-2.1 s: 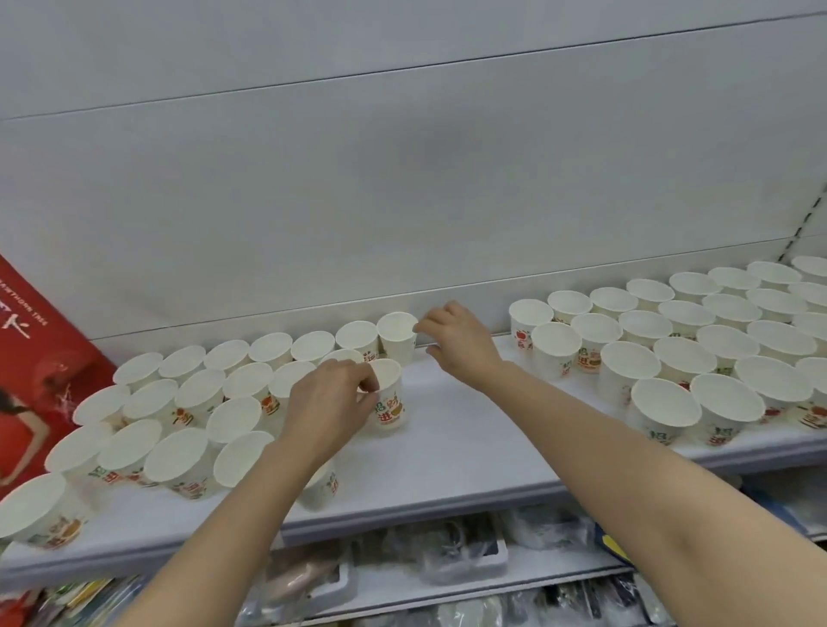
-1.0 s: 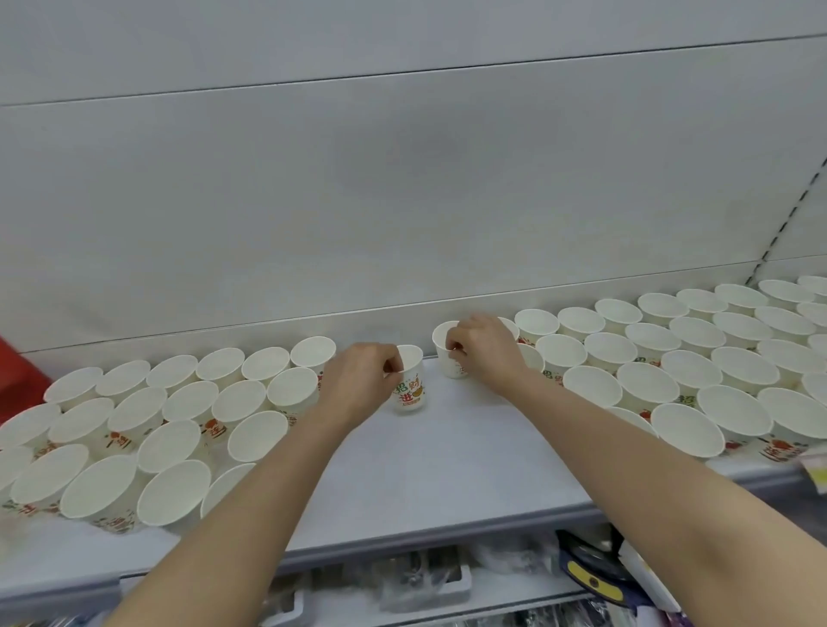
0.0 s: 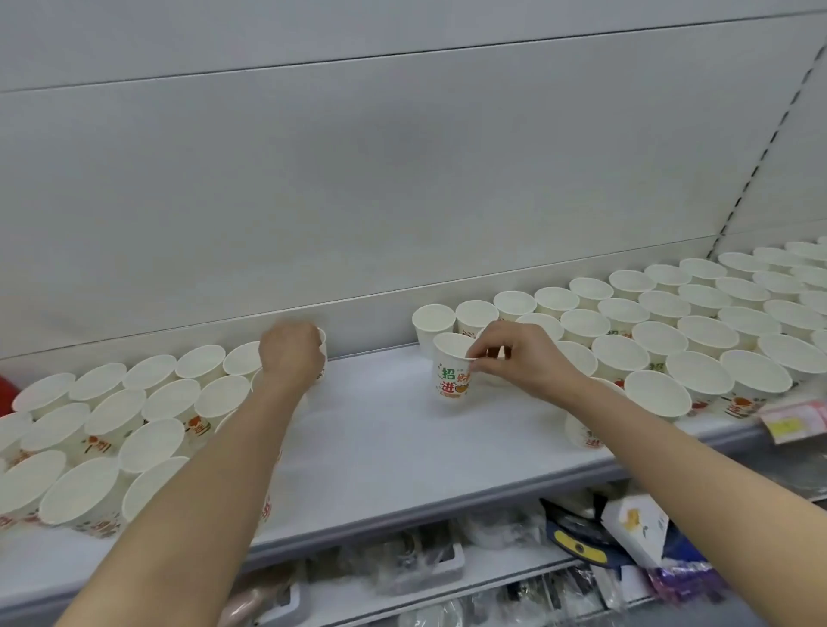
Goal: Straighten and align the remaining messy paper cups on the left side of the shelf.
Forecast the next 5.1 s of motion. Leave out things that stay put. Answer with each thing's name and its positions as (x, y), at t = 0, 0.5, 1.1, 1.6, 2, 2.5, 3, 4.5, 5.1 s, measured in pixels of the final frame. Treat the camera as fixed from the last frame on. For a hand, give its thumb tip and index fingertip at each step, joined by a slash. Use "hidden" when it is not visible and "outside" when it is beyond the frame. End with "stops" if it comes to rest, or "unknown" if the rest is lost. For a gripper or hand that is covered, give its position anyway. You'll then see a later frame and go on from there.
white printed paper cup: (454, 365) (519, 399) (523, 394) (527, 391) stops
white printed paper cup: (318, 349) (444, 376) (456, 370) (459, 360) (453, 353) stops
white printed paper cup: (152, 491) (152, 491) (152, 491) (152, 491) (176, 487) (208, 482) (202, 494) (438, 469) (561, 459)
white printed paper cup: (250, 434) (250, 434) (250, 434) (250, 434) (250, 434) (250, 434) (252, 449) (461, 391) (461, 391)
white printed paper cup: (85, 498) (85, 498) (85, 498) (85, 498) (85, 498) (85, 498) hidden (152, 519) (216, 477)
left hand: (307, 355)/(307, 356) (441, 374)/(438, 373) (445, 371)/(447, 372) (458, 373)/(454, 354) (295, 457)/(276, 442) (179, 521)/(178, 527) (151, 529)/(147, 535) (197, 508)/(85, 511) (255, 472)/(185, 459)
right hand: (470, 367)/(469, 362) (539, 399)/(534, 395) (545, 398)/(545, 397) (543, 402)/(546, 389) (501, 416)/(507, 407) (296, 467)/(293, 452) (258, 452)/(258, 455) (420, 504)/(451, 428) (543, 478)/(586, 418)

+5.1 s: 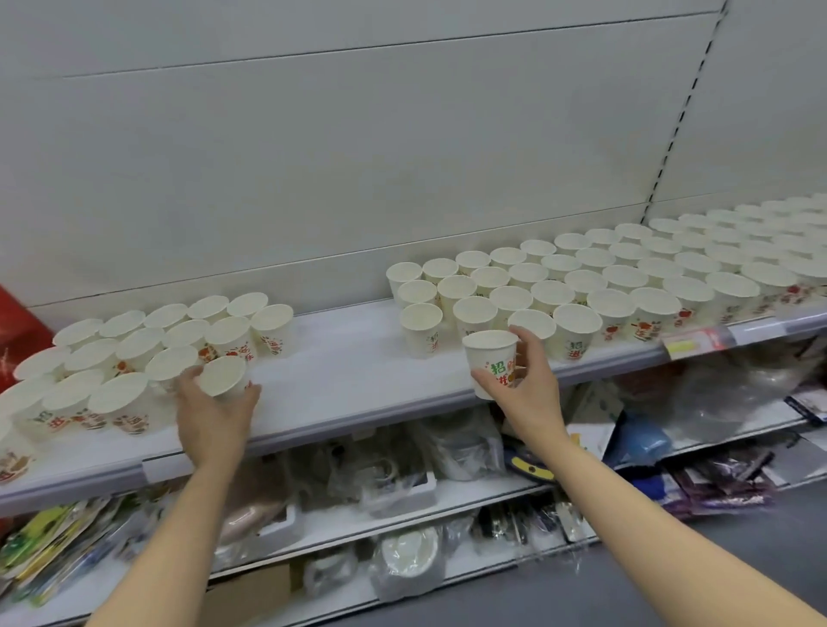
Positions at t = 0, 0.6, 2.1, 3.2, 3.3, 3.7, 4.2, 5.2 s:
white printed paper cup: (492, 362) (473, 343) (479, 350) (497, 346) stops
white printed paper cup: (225, 381) (415, 354) (439, 354) (444, 349) stops
white printed paper cup: (274, 328) (274, 328) (274, 328) (274, 328) (274, 328) (274, 328) (323, 298) hidden
white printed paper cup: (231, 339) (231, 339) (231, 339) (231, 339) (231, 339) (238, 338) (277, 316) (325, 289)
left hand: (255, 383)/(200, 371) (442, 377)/(402, 328) (452, 364)/(441, 350) (377, 355)/(371, 339) (327, 356)/(321, 344) (219, 346)/(229, 338) (273, 318)/(275, 320) (295, 303)/(295, 290)
right hand: (474, 369)/(508, 326) (462, 362)/(493, 316) (488, 362)/(488, 345) (438, 343)/(439, 333) (405, 347)/(405, 339) (302, 340)/(296, 326) (327, 305)/(331, 302) (354, 293)/(356, 289)

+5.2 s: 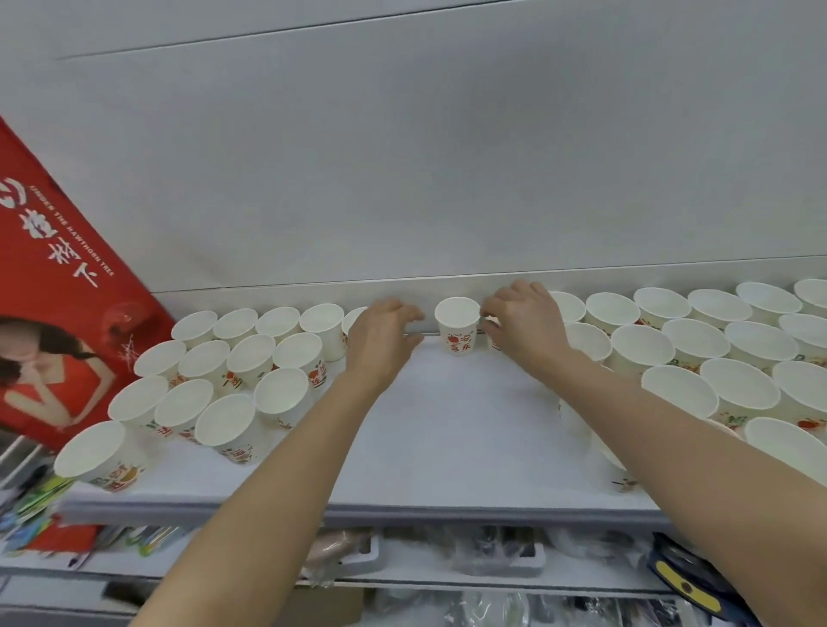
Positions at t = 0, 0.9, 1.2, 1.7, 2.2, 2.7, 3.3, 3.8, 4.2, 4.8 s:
white printed paper cup: (354, 322) (364, 334) (435, 343) (495, 367) (506, 365) (512, 357) stops
white printed paper cup: (301, 357) (313, 367) (364, 361) (424, 367) (453, 363) (470, 359) (464, 352) stops
white printed paper cup: (233, 429) (233, 429) (233, 429) (233, 429) (233, 429) (233, 429) (229, 427) (226, 424) (255, 436) (449, 412)
white printed paper cup: (286, 397) (286, 397) (286, 397) (286, 397) (286, 397) (286, 397) (286, 397) (282, 399) (338, 412) (507, 411)
left hand: (420, 331)/(421, 314) (300, 343)/(302, 344) (360, 347)/(358, 349) (426, 375)/(419, 357) (452, 364)/(451, 357) (469, 364)/(466, 358) (256, 415)/(241, 406) (208, 435)/(206, 435) (246, 436)/(242, 434) (456, 419)/(453, 412)
right hand: (490, 326)/(495, 322) (367, 345)/(369, 341) (435, 349)/(439, 348) (500, 372)/(498, 361) (521, 365)/(519, 362) (531, 370)/(529, 371) (399, 403)/(403, 402) (281, 418)/(284, 402) (329, 424)/(336, 417) (520, 432)/(518, 425)

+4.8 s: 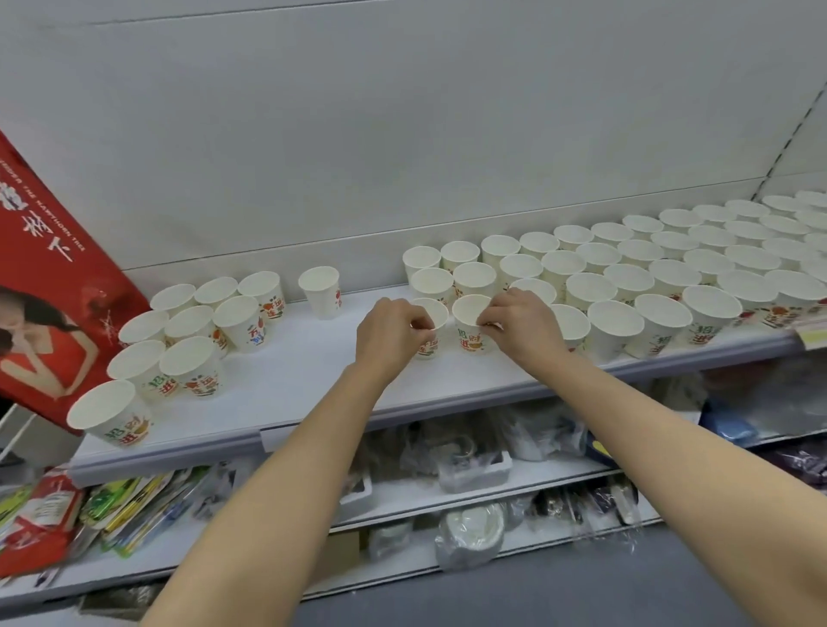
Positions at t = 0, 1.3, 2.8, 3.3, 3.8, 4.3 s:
white printed paper cup: (429, 327) (444, 309) stops
white printed paper cup: (473, 322) hidden (488, 303) stops
white printed paper cup: (242, 323) (242, 323) (331, 344) (447, 352) (453, 349) (459, 351)
white printed paper cup: (322, 291) (322, 291) (388, 337) (495, 342) (495, 340) (507, 346)
left hand: (435, 330)/(432, 327) (411, 331)/(406, 313) (323, 343)/(320, 343) (446, 357)/(442, 356) (453, 358)/(448, 354) (461, 358)/(458, 354)
right hand: (485, 333)/(483, 327) (467, 314)/(469, 303) (379, 334)/(388, 335) (479, 343)/(491, 333) (517, 348)/(516, 342) (525, 341)/(524, 339)

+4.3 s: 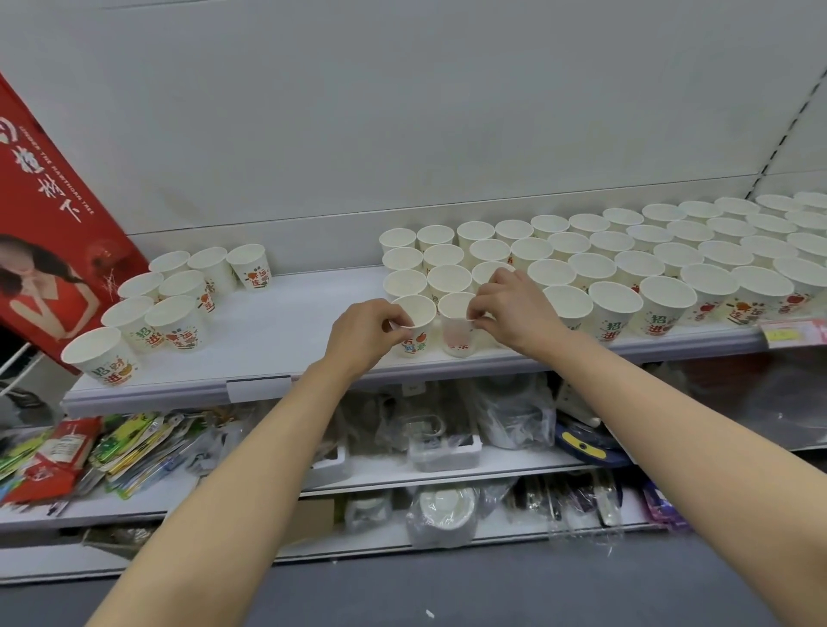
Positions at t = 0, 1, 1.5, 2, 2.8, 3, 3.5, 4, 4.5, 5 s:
white printed paper cup: (176, 322) (187, 310) (192, 304) (289, 261) (314, 256) stops
white printed paper cup: (249, 265) (249, 265) (245, 264) (338, 248) (352, 255) (355, 247) stops
white printed paper cup: (101, 356) (101, 356) (101, 356) (101, 356) (101, 356) (101, 356) (101, 353) (95, 320) (297, 288) (301, 287)
white printed paper cup: (186, 288) (186, 288) (186, 288) (186, 288) (186, 288) (186, 288) (186, 288) (197, 288) (339, 284) (349, 280)
left hand: (411, 330)/(410, 326) (197, 316)/(178, 297) (186, 302)/(189, 300) (287, 256)/(290, 257) (303, 260)/(305, 252) (248, 293)/(247, 283) (118, 371)/(103, 362) (100, 337)/(96, 330) (298, 291)/(298, 295) (292, 288)/(294, 284)
right hand: (473, 317)/(473, 316) (316, 280)/(321, 279) (258, 273)/(253, 257) (343, 255)/(344, 254) (357, 254)/(355, 251) (321, 263)/(319, 258) (230, 324)/(230, 320) (210, 302)/(206, 299) (338, 295)/(343, 290) (372, 275)/(363, 280)

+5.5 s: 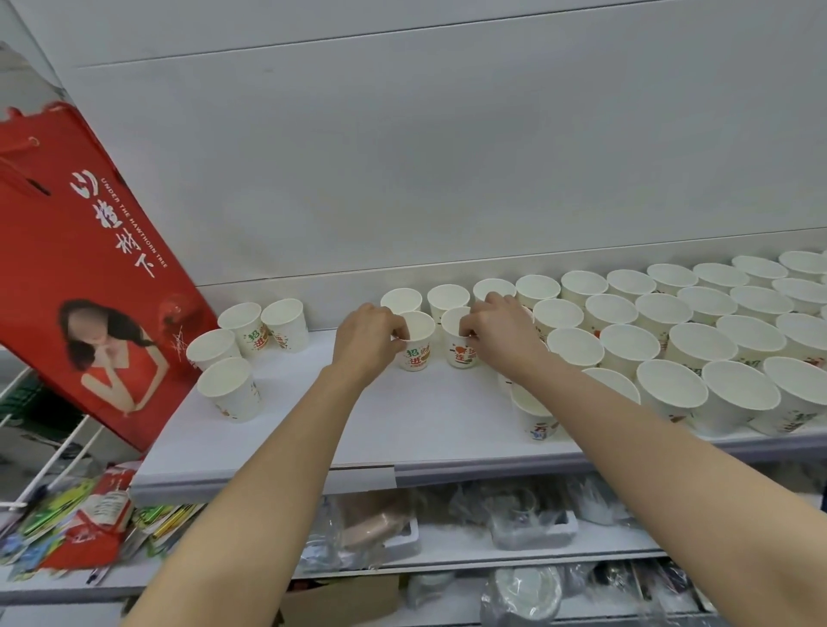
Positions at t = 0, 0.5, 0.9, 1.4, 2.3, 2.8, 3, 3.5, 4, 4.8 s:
white printed paper cup: (230, 388) (230, 388) (222, 389) (205, 393) (411, 376) (416, 379) (415, 379) (405, 374) stops
white printed paper cup: (286, 323) (286, 323) (286, 323) (277, 325) (459, 374) stops
white printed paper cup: (213, 350) (213, 350) (213, 350) (213, 350) (213, 350) (213, 350) (213, 350) (228, 349) (219, 370) (231, 399)
white printed paper cup: (244, 326) (244, 326) (244, 326) (244, 326) (244, 326) (244, 326) (244, 326) (244, 326) (244, 326) (284, 349)
left hand: (403, 337)/(404, 334) (299, 352)/(290, 335) (216, 400)/(210, 400) (191, 384)/(189, 386) (421, 374)/(420, 373) (414, 382)/(413, 382) (416, 388)/(414, 379) (232, 368)/(215, 342) (202, 373)/(202, 369) (204, 388)/(207, 393)
right hand: (479, 329)/(469, 335) (430, 346)/(429, 337) (330, 356)/(327, 352) (285, 334)/(285, 333) (468, 383)/(467, 382) (474, 380)/(475, 378) (474, 384)/(476, 379) (411, 372)/(412, 367) (288, 354)/(283, 347) (277, 349)/(274, 343)

